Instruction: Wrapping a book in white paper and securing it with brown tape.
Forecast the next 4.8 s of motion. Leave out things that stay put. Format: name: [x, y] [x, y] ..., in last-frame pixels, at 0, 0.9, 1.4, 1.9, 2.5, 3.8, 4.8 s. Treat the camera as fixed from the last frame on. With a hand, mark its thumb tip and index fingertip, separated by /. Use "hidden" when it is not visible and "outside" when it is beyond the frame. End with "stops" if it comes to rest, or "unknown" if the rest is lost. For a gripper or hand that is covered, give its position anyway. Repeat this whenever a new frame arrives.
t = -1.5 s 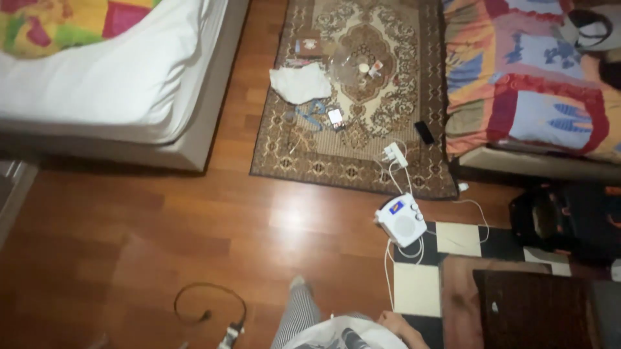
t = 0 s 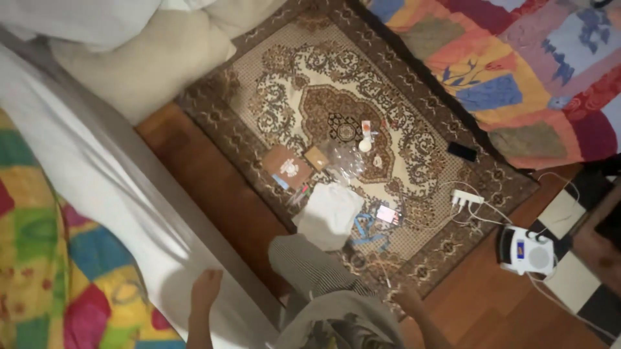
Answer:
bunch of pens and pencils: [300, 193] [300, 193] [300, 193] [300, 193] [300, 193] [306, 202] [363, 163]
red-handled scissors: hidden hidden hidden [402, 116] hidden [344, 134] [368, 151]
left hand: [223, 266]/[218, 268] [197, 30]/[193, 24] outside [383, 95]/[382, 92] [388, 123]/[393, 124] [342, 146]/[340, 140] [366, 151]/[369, 160]
right hand: [393, 307]/[391, 305] [290, 141]/[290, 143] [292, 94]/[285, 97] [343, 111]/[340, 114] [351, 122]/[350, 127] [305, 196]/[293, 198] [367, 161]/[370, 163]

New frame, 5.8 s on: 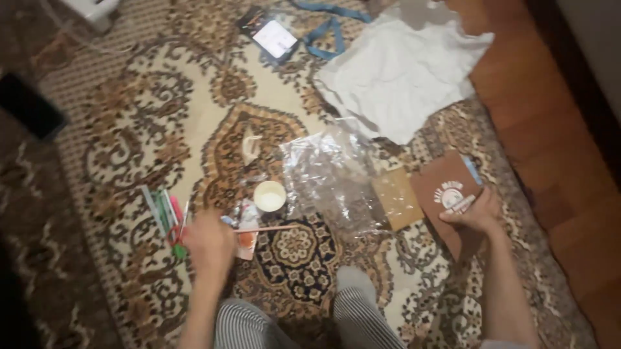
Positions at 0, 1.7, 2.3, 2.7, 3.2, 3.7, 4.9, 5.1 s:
crumpled white paper sheet: [403, 68] [403, 68] [403, 68] [403, 68] [403, 68] [403, 68] [501, 93] [498, 146]
blue and brown book: hidden [440, 162] [117, 266] [120, 261] [106, 264] stops
brown paper bag with white logo: [451, 202] [443, 152] [96, 268] [94, 275] [134, 190] [135, 179] stops
bunch of pens and pencils: [167, 221] [180, 229] stops
red-handled scissors: [180, 229] [195, 226] stops
paper cup: [270, 197] [270, 197] [262, 194] [224, 182] [171, 151] [174, 136] stops
left hand: [220, 225]/[217, 216] [260, 242]/[251, 219] [106, 289]/[92, 278] [95, 295]/[85, 287] [136, 212]/[144, 208] [173, 216]/[154, 213] [325, 216]/[321, 196] [323, 204]/[320, 198]
right hand: [442, 216]/[487, 181] [478, 169]/[473, 147] [264, 224]/[250, 175] [230, 202]/[215, 163] [184, 164]/[161, 128] [231, 135]/[224, 98] [506, 151]/[510, 134] [480, 196]/[486, 186]

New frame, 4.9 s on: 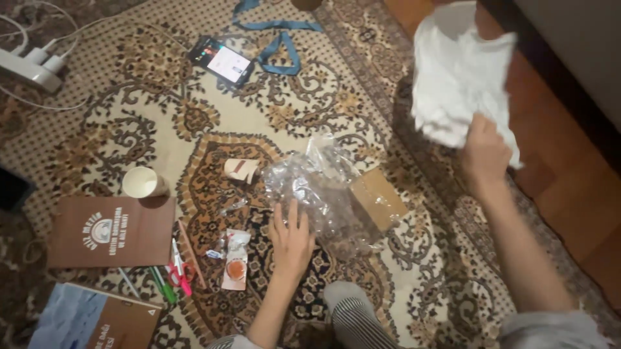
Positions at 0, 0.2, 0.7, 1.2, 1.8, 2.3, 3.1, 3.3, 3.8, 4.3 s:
crumpled white paper sheet: [461, 80] [470, 131] [456, 154] [456, 154] [456, 154] [456, 154] [456, 154] [456, 154] [456, 154] [473, 137]
clear plastic bag: [315, 194] [320, 194] [280, 198] [258, 131] [350, 175] [285, 174] [304, 153] [241, 194] outside [70, 210]
small cardboard box: [378, 199] [378, 199] [368, 198] [387, 199] [276, 165] [119, 298] outside stops
left hand: [311, 234]/[303, 214] [307, 223]/[302, 217] [177, 251]/[165, 238] [225, 166]/[235, 138] [359, 223]/[356, 210] [133, 291]/[135, 276] [158, 292]/[104, 301] [217, 275]/[163, 268] outside [145, 281]/[110, 265]
right hand: [477, 135]/[477, 119] [462, 184]/[466, 173] [365, 230]/[388, 182] [386, 216]/[419, 186] [300, 199]/[313, 134] [150, 327]/[120, 283] [303, 168]/[309, 163] [270, 216]/[265, 217] [313, 194]/[321, 161] [419, 176]/[422, 172]

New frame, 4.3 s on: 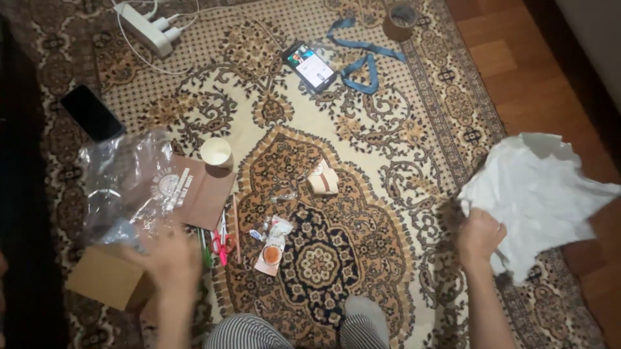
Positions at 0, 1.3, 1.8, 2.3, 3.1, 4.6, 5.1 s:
crumpled white paper sheet: [534, 199] [98, 231] [132, 201] [132, 201] [132, 201] [143, 187] [86, 204]
roll of brown tape: [400, 21] [400, 21] [400, 21] [404, 24] [404, 163] stops
blue ribbon: [361, 56] [361, 56] [361, 56] [361, 56] [362, 61] [422, 220] [407, 199]
left hand: [194, 241]/[171, 217] [112, 321]/[90, 305] [331, 239]/[331, 234] unknown
right hand: [467, 221]/[472, 218] [300, 221]/[285, 207] [396, 95]/[397, 88] [403, 43]/[402, 38] [370, 96]/[372, 93] [436, 261]/[452, 246] [380, 246]/[385, 230]

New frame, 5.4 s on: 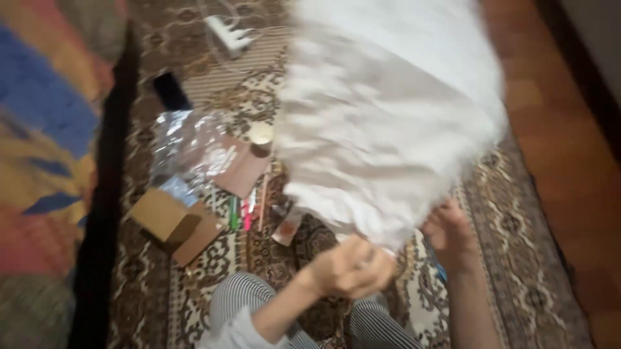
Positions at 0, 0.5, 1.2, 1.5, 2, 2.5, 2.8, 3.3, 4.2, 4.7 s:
crumpled white paper sheet: [388, 116] [487, 235] [490, 240] [492, 244] [485, 249] [500, 242] [524, 234] [558, 202] [497, 233] [496, 248]
blue and brown book: [189, 223] [189, 223] [189, 223] [189, 223] [180, 216] [174, 234] [304, 255] [320, 254] stops
small cardboard box: [163, 216] [163, 216] [146, 281] [150, 318] hidden hidden hidden hidden hidden hidden
left hand: [383, 257]/[386, 253] [253, 227]/[235, 221] [167, 285]/[118, 295] [178, 318]/[123, 334] [187, 225]/[177, 220] [195, 253]/[195, 244] [287, 281]/[284, 272] [381, 257]/[372, 243] [450, 276]/[453, 269] [421, 268]/[412, 260]
right hand: [451, 219]/[429, 195] [507, 271]/[497, 266] [501, 269]/[499, 262] [506, 266]/[508, 259] [502, 296]/[506, 300] [436, 293]/[444, 265] [470, 291]/[471, 274] [552, 251]/[563, 238] [469, 285]/[497, 265] outside

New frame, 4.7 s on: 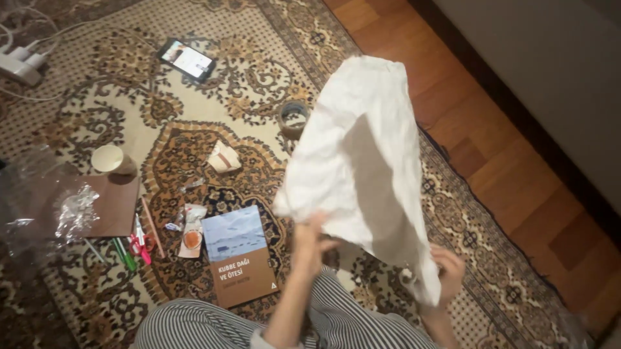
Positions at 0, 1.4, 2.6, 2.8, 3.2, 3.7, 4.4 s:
crumpled white paper sheet: [359, 170] [382, 199] [382, 170] [385, 183] stops
blue and brown book: [240, 256] [240, 256] [240, 256] [240, 256] [244, 255] [244, 242] [327, 193]
left hand: [322, 214]/[315, 211] [300, 168]/[294, 169] [300, 156]/[292, 135] [268, 168]/[257, 150] [249, 264]/[214, 271] [236, 257]/[224, 251] [311, 201]/[311, 198]
right hand: [420, 257]/[436, 254] [384, 228]/[378, 206] [388, 151]/[398, 127] [379, 174]/[392, 150] [294, 241]/[291, 209] [272, 281]/[271, 242] [333, 216]/[336, 205]

